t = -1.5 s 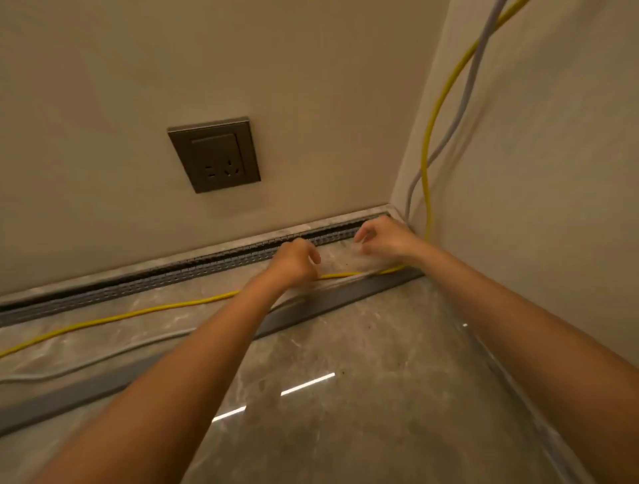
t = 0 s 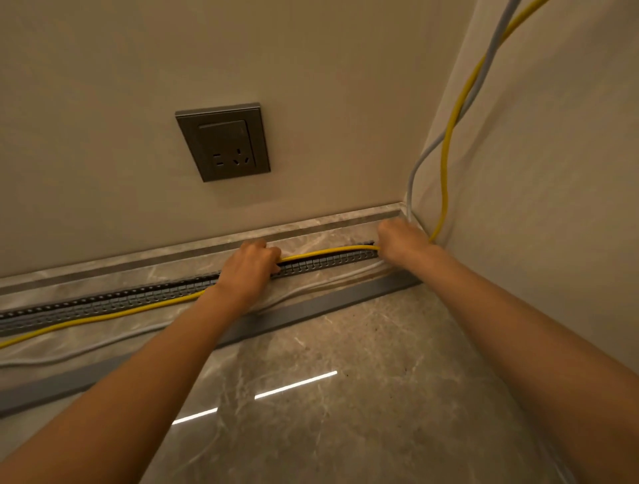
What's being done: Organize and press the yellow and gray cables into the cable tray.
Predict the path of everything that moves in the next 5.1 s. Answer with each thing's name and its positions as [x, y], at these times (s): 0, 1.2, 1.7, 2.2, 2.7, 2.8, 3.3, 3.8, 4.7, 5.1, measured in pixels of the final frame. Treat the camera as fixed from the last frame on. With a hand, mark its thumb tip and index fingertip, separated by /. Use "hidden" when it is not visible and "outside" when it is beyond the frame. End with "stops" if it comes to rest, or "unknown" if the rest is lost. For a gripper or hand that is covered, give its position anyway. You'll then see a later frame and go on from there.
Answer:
yellow cable: [334, 250] [337, 255] [357, 253] [274, 267] [277, 266] [367, 247] [368, 251] [350, 260] [269, 269] [266, 274]
gray cable: [334, 280] [334, 280] [374, 267] [359, 249] [360, 250] [362, 251] [363, 256] [347, 260] [257, 268] [255, 273]
slotted gray cable tray base: [190, 288] [203, 285] [210, 284] [207, 286] [210, 284] [211, 283] [207, 285] [188, 292] [136, 301] [131, 303]
left hand: [275, 261]/[269, 262] [293, 249]/[305, 242] [356, 265]/[333, 250] [332, 256]/[328, 257] [324, 247]/[329, 253] [332, 248]/[334, 247] [331, 267]/[332, 257] [299, 258]/[314, 244] [236, 274]/[250, 263] [238, 272]/[243, 266]
right hand: [382, 242]/[382, 234] [382, 251]/[385, 256] [392, 253]/[390, 261] [377, 241]/[384, 234] [379, 247]/[388, 251] [378, 249]/[384, 254] [382, 250]/[387, 243] [384, 248]/[380, 242] [294, 258]/[285, 261] [294, 264]/[292, 259]

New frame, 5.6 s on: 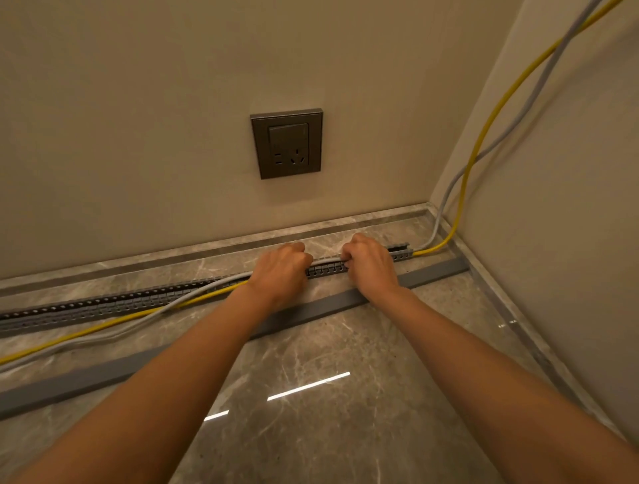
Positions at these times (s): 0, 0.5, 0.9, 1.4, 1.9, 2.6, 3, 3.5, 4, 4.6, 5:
yellow cable: [324, 265] [331, 265] [369, 261] [359, 258] [251, 280] [240, 280] [244, 285] [249, 284] [290, 275] [315, 271] [320, 270]
gray cable: [326, 260] [331, 266] [369, 263] [359, 260] [252, 274] [240, 276] [244, 281] [249, 286] [290, 280] [315, 274] [320, 273]
slotted gray cable tray base: [200, 290] [209, 289] [225, 288] [218, 287] [154, 302] [141, 305] [141, 307] [151, 305] [159, 307] [186, 300] [190, 300]
left hand: [303, 263]/[302, 260] [306, 267]/[309, 260] [338, 267]/[340, 258] [323, 273]/[338, 255] [226, 286]/[226, 270] [202, 297]/[205, 291] [207, 305]/[211, 298] [218, 285]/[224, 279] [239, 283]/[244, 277] [274, 280]/[281, 269] [275, 280]/[279, 272]
right hand: [351, 255]/[344, 255] [358, 256]/[346, 251] [401, 262]/[389, 253] [394, 252]/[387, 240] [276, 277]/[272, 263] [262, 271]/[264, 270] [264, 281]/[265, 278] [274, 279]/[270, 273] [334, 275]/[328, 268] [342, 278]/[339, 265] [354, 274]/[356, 266]

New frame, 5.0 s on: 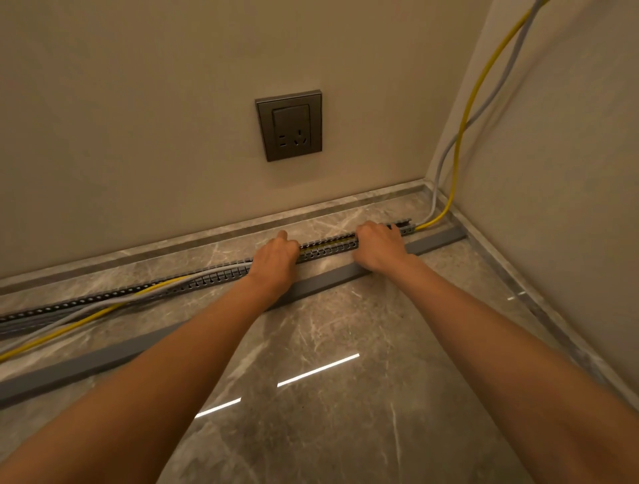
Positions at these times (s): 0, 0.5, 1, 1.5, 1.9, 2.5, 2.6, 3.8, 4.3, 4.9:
yellow cable: [327, 245] [232, 268] [195, 275] [198, 280] [203, 278] [217, 274] [205, 277] [98, 300] [106, 301] [106, 304]
gray cable: [327, 247] [232, 264] [197, 271] [198, 277] [203, 279] [217, 276] [205, 279] [98, 296] [106, 299] [106, 303]
slotted gray cable tray base: [210, 278] [165, 288] [138, 292] [138, 294] [139, 293] [139, 294] [130, 295] [95, 307] [106, 306] [109, 306]
left hand: [286, 255]/[289, 249] [194, 277]/[199, 266] [161, 279]/[174, 271] [169, 280]/[176, 271] [173, 277]/[180, 274] [175, 283]/[187, 275] [163, 283]/[180, 265] [74, 295]/[69, 297] [90, 307]/[89, 301] [75, 307]/[91, 292]
right hand: [359, 246]/[360, 240] [258, 258]/[250, 249] [221, 267]/[216, 262] [224, 268]/[223, 267] [232, 271]/[225, 264] [249, 268]/[251, 264] [237, 269]/[238, 263] [120, 289]/[123, 287] [113, 288]/[121, 288] [125, 291]/[127, 288]

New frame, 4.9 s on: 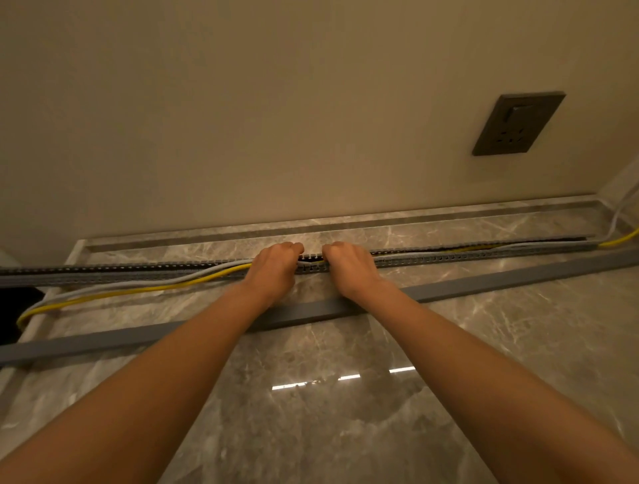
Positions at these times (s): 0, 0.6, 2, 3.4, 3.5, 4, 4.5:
yellow cable: [313, 263] [254, 264] [259, 273] [173, 277] [170, 278] [179, 280] [173, 285]
gray cable: [313, 262] [254, 260] [259, 273] [178, 274] [174, 274] [179, 277] [173, 282]
slotted gray cable tray base: [315, 265] [329, 263] [289, 271] [275, 274] [271, 274] stops
left hand: [289, 261]/[296, 251] [236, 271]/[235, 257] [233, 267]/[242, 264] [157, 279]/[167, 266] [152, 279]/[163, 269] [150, 272]/[160, 275] [139, 278]/[157, 272]
right hand: [335, 255]/[329, 252] [280, 259]/[273, 242] [281, 267]/[275, 266] [197, 272]/[199, 265] [188, 274]/[192, 267] [194, 274]/[201, 269] [201, 275]/[199, 270]

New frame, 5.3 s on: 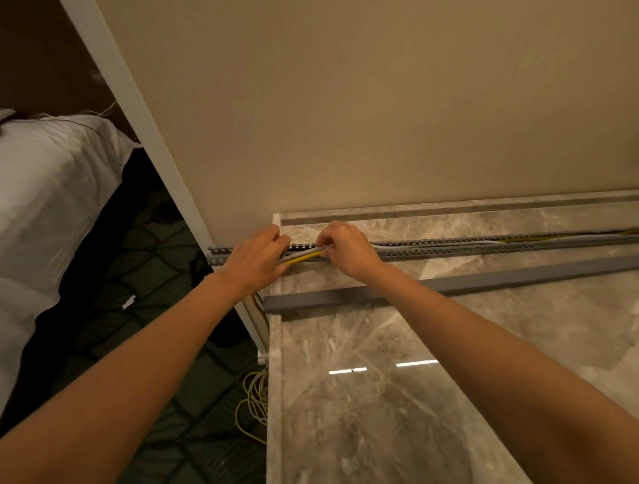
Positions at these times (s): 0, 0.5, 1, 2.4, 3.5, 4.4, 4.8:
yellow cable: [308, 256] [316, 248] [303, 254] [269, 253] [298, 254] [340, 255] [384, 253]
gray cable: [308, 251] [318, 245] [313, 249] [259, 249] [291, 251] [340, 254] [381, 253]
slotted gray cable tray base: [434, 248] [446, 250] [443, 247] [415, 253] [434, 248] [452, 248] [461, 252]
left hand: [292, 261]/[286, 246] [292, 248]/[289, 250] [292, 245]/[288, 241] [220, 254]/[221, 250] [249, 246]/[244, 246] [296, 255]/[299, 248] [355, 257]/[356, 250]
right hand: [325, 249]/[319, 244] [339, 242]/[335, 242] [341, 246]/[334, 242] [279, 247]/[274, 244] [313, 249]/[310, 247] [369, 265]/[360, 244] [407, 267]/[395, 246]

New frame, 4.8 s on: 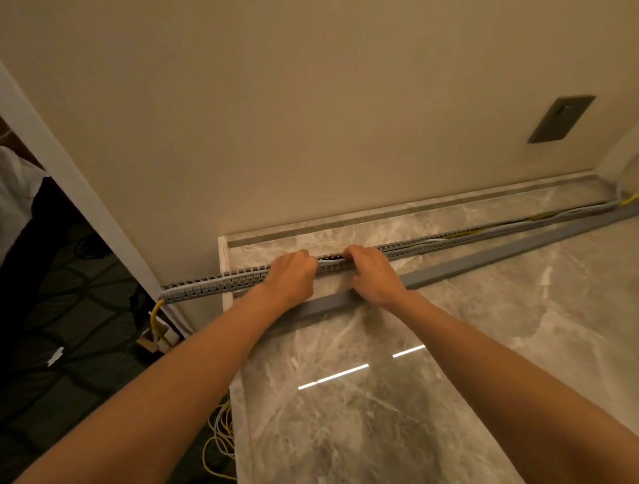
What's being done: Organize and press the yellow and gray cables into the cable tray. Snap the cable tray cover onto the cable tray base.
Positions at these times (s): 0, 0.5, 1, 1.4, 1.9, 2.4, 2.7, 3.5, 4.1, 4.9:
yellow cable: [334, 261] [449, 238] [468, 236] [542, 219] stops
gray cable: [332, 261] [383, 253] [392, 251] outside stops
slotted gray cable tray base: [404, 250] [378, 256] [357, 259] [349, 260] stops
long gray cable tray cover: [434, 273] [434, 273] [434, 273] [418, 274] [438, 266] [477, 260] [477, 254] [482, 240] [487, 244] [489, 245]
left hand: [307, 270]/[307, 263] [378, 258]/[369, 255] [415, 256]/[407, 245] [498, 265]/[481, 251] [552, 247]/[534, 237] [599, 233]/[575, 223] [583, 234]/[566, 223] [602, 210]/[595, 205] [609, 212]/[597, 208] [603, 232]/[602, 222]
right hand: [357, 273]/[344, 254] [421, 252]/[411, 239] [454, 247]/[437, 237] [528, 259]/[510, 240] [585, 247]/[571, 226] [616, 230]/[608, 219] [628, 222]/[617, 211] [625, 211]/[608, 204] [620, 220]/[605, 207] [623, 220]/[610, 210]

